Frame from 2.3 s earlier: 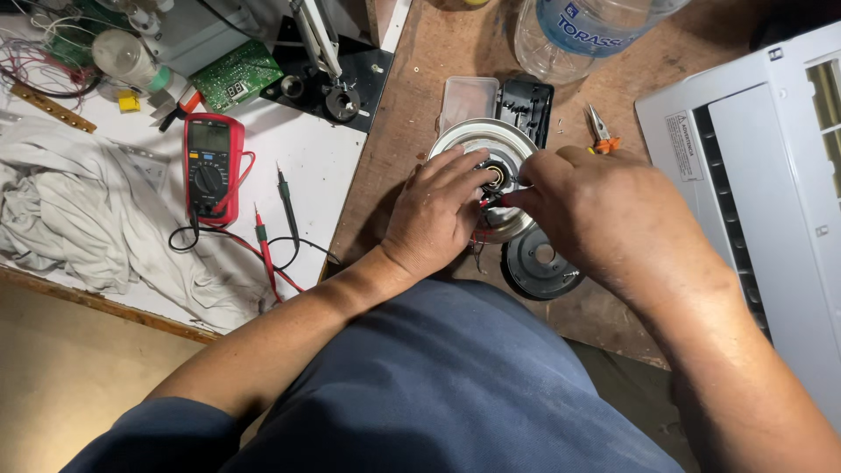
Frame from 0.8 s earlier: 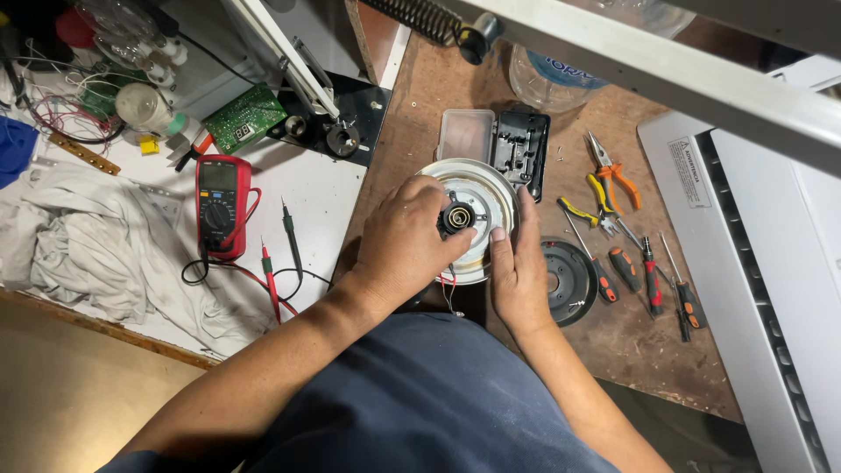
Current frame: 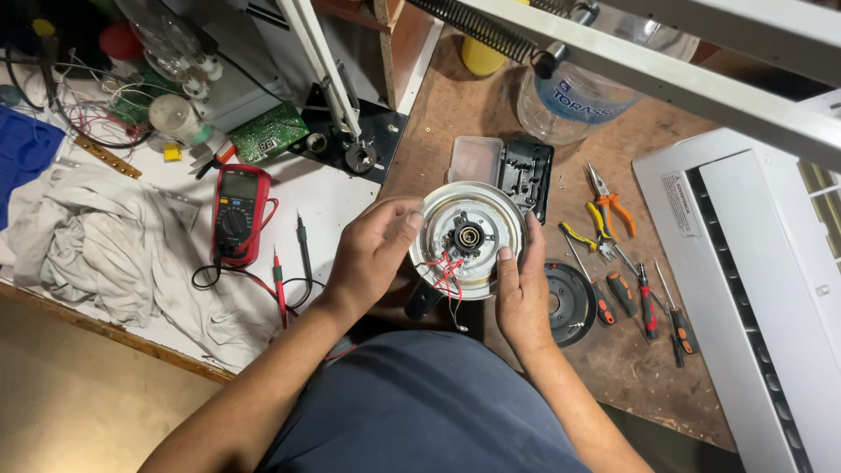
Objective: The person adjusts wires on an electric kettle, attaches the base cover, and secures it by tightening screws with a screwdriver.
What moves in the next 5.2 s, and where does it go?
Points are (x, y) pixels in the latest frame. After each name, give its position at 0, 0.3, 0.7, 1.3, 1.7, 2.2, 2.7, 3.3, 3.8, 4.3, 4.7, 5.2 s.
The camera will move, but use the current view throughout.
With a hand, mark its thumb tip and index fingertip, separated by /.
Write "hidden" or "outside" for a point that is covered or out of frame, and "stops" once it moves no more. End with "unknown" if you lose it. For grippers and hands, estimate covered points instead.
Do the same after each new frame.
steel electric kettle: (468, 240) (464, 250) (456, 265) (463, 260) (462, 257) (453, 256) (453, 259) (445, 260) stops
red and black kettle wires: (447, 276) (447, 276) (441, 307) (443, 305) (439, 309) (437, 297) (434, 302) stops
left hand: (421, 215)/(423, 205) (400, 247)/(408, 234) (404, 293)/(410, 283) (419, 293)/(424, 281) (440, 284)/(446, 275) (416, 262)/(416, 261) (415, 278)/(422, 270) (413, 271)/(408, 279) (409, 271)/(404, 278) (410, 275)/(405, 279) (410, 273)/(402, 279) (416, 276)/(407, 280)
right hand: (506, 246)/(531, 207) (509, 253)/(529, 218) (500, 263)/(508, 233) (498, 259)/(507, 231) (501, 259)/(510, 233) (493, 256)/(507, 231) (494, 257)/(507, 231) (484, 255)/(497, 226) stops

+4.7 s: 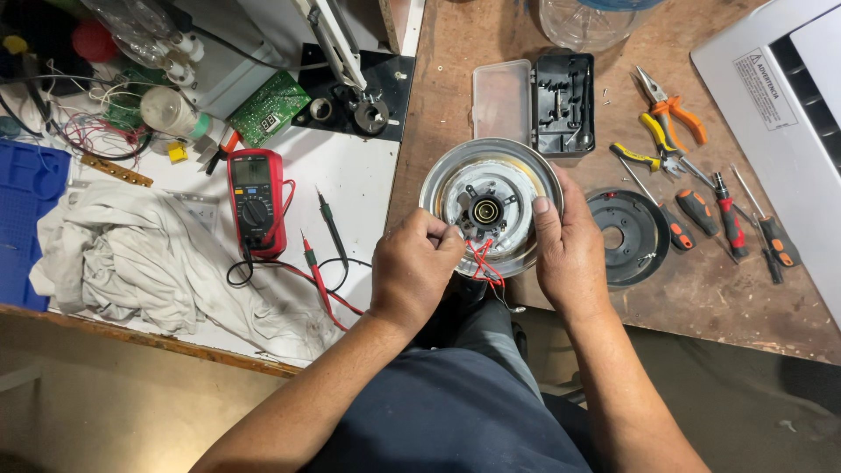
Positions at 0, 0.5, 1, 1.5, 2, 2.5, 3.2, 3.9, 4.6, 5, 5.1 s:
steel electric kettle: (490, 209) (491, 209) (496, 208) (503, 215) (513, 215) (515, 215) (520, 215) stops
red and black kettle wires: (482, 260) (484, 260) (490, 261) (506, 270) (514, 270) (519, 266) (526, 278) (538, 268) (531, 271) (526, 267) (526, 265)
left hand: (452, 231)/(444, 239) (460, 233)/(451, 239) (469, 228)/(455, 232) (519, 199)/(510, 163) (531, 201)/(518, 166) (532, 205)/(522, 171) (538, 204)/(524, 173) (542, 206)/(529, 171) stops
right hand: (538, 193)/(546, 158) (540, 194)/(548, 159) (546, 191)/(547, 156) (583, 245)/(595, 211) (532, 287)/(534, 283) (536, 251)/(538, 259) (531, 323)/(531, 316) (545, 252)/(551, 262) (548, 258)/(554, 275) (549, 254)/(552, 269) (548, 251)/(550, 268)

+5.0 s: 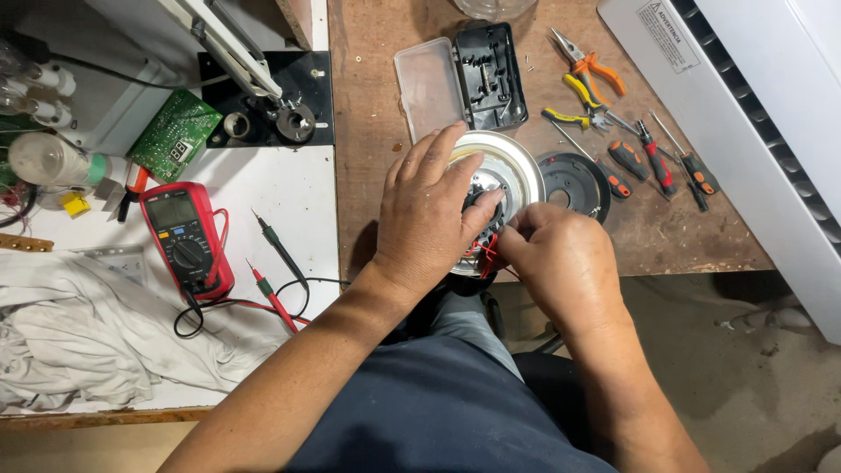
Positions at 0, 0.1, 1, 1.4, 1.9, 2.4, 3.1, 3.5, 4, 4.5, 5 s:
steel electric kettle: (477, 201) (477, 200) (476, 197) (454, 194) (446, 193) stops
red and black kettle wires: (490, 255) (490, 252) (500, 255) (509, 259) stops
left hand: (498, 192)/(478, 157) (498, 191)/(478, 158) (475, 191)/(464, 150) (501, 279)/(515, 242) (516, 271)/(516, 246) (516, 265)/(514, 243) (517, 263)/(516, 240) (514, 262)/(512, 240) (513, 263)/(511, 242) (514, 263)/(512, 242) (517, 268)/(507, 250)
right hand: (509, 236)/(514, 249) (507, 233)/(512, 248) (546, 243)/(533, 219) (536, 266)/(535, 236) (592, 207)/(594, 200) (581, 202)/(588, 189) (583, 212)/(578, 201) (581, 202)/(576, 197) (574, 197)/(572, 186) (560, 191)/(560, 184) (596, 138)/(609, 138)

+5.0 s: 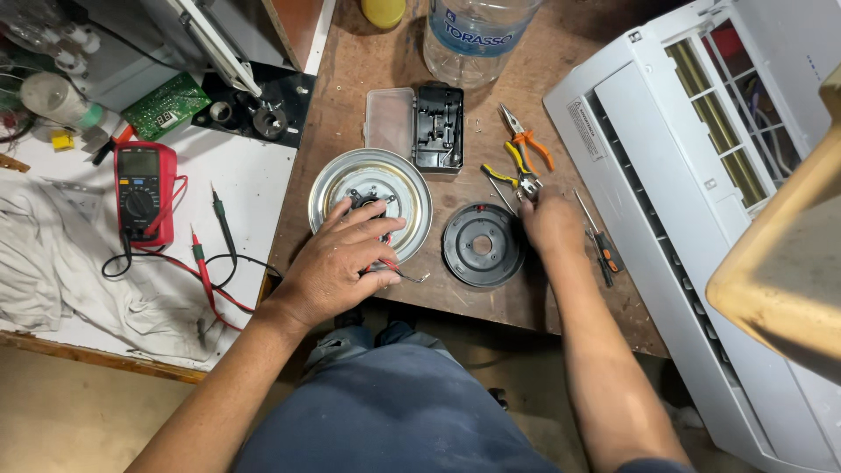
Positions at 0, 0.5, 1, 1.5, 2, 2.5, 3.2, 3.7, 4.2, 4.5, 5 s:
round black plastic base cover: (484, 244) (478, 250) (476, 276) (412, 272) (388, 274) (388, 279) (393, 276) (397, 275) (396, 280) stops
red and black kettle wires: (397, 269) (389, 252) (381, 250) (388, 252) (391, 250) (391, 249) (392, 241) (395, 237) (388, 230) (396, 234) (399, 236)
left hand: (403, 279)/(397, 261) (398, 261)/(395, 245) (402, 254)/(402, 243) (404, 251)/(389, 262) (406, 251)/(385, 258) (396, 241)/(378, 252) (397, 236)/(380, 248) (395, 242)/(391, 239) (397, 239)/(409, 210) (394, 217)/(411, 208) (394, 230)/(413, 211)
right hand: (524, 203)/(538, 207) (519, 259)/(524, 257) (535, 239)/(533, 221) (471, 252)/(485, 213) (450, 254)/(465, 214) (441, 279)/(469, 230) (440, 290)/(465, 231) (444, 284)/(471, 231) (448, 288)/(470, 237) stops

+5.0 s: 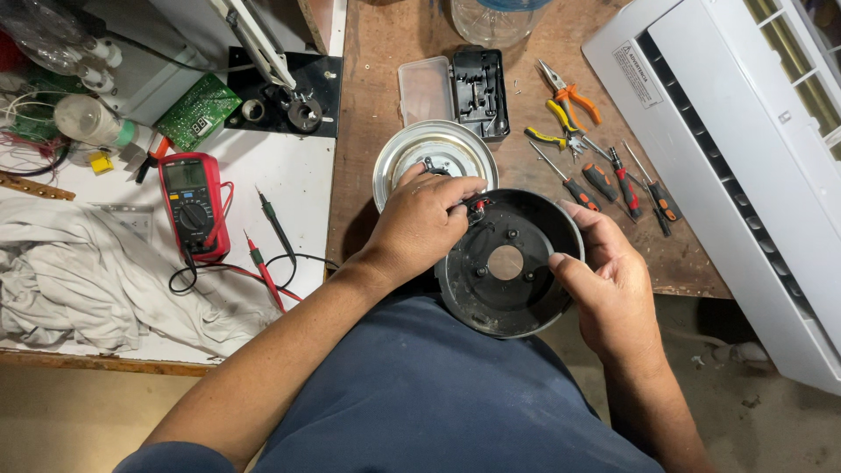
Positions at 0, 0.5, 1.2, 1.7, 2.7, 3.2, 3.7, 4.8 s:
round black plastic base cover: (509, 264) (507, 261) (508, 258) (499, 255) (478, 258) (470, 253) (470, 259) (448, 251)
red and black kettle wires: (470, 213) (469, 210) (461, 216) (469, 216) hidden hidden hidden (454, 220)
left hand: (466, 207)/(484, 185) (464, 201)/(477, 184) (474, 219)/(472, 214) (494, 216)/(484, 214) (470, 221)/(470, 228) (461, 210)/(458, 210) (459, 207)/(452, 215) (434, 210)/(430, 201)
right hand: (546, 264)/(555, 205) (544, 260)/(548, 202) (556, 242)/(560, 196) (554, 215)/(521, 175) (519, 217)/(484, 181) (489, 206)/(478, 168) (468, 208)/(473, 188) (455, 200)/(465, 188)

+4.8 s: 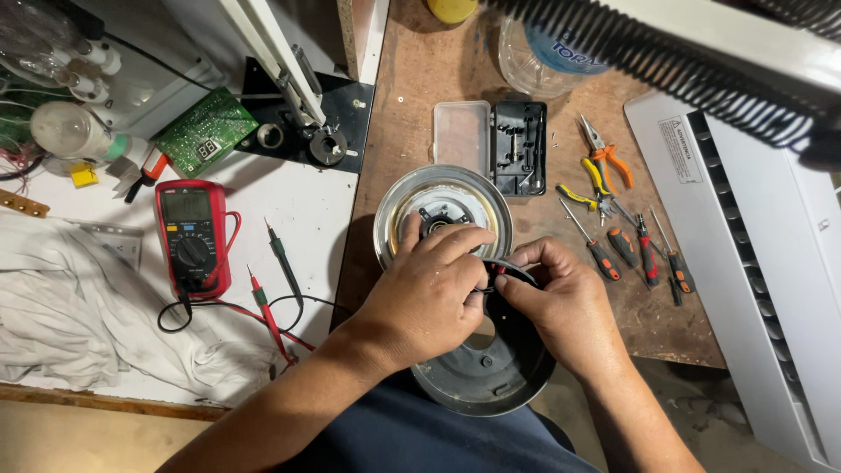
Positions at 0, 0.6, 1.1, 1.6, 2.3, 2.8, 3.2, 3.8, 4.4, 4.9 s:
steel electric kettle: (443, 230) (443, 230) (443, 230) (443, 230) (443, 230) (473, 243) (473, 249) (471, 238) stops
round black plastic base cover: (482, 335) (478, 337) (474, 339) (470, 336) (486, 339) (552, 339) (610, 290) (586, 242) (533, 209) (544, 238)
red and black kettle wires: (484, 288) hidden hidden hidden (501, 274) (501, 274) (501, 274) (501, 274) (501, 274) hidden
left hand: (475, 294)/(473, 287) (476, 289)/(475, 292) (483, 290)/(480, 294) (477, 290)/(468, 287) (444, 264)/(463, 234) (450, 254)/(457, 230) (471, 278)/(469, 258) (511, 279)/(501, 205) (474, 213)/(464, 199) (494, 233)/(504, 225)
right hand: (495, 281)/(505, 267) (492, 281)/(503, 267) (490, 286)/(497, 269) (475, 286)/(489, 264) (521, 280)/(496, 264) (601, 299)/(579, 257) (652, 303)/(655, 256) (567, 226)/(549, 234) (568, 206)/(572, 188) (555, 222)/(596, 161)

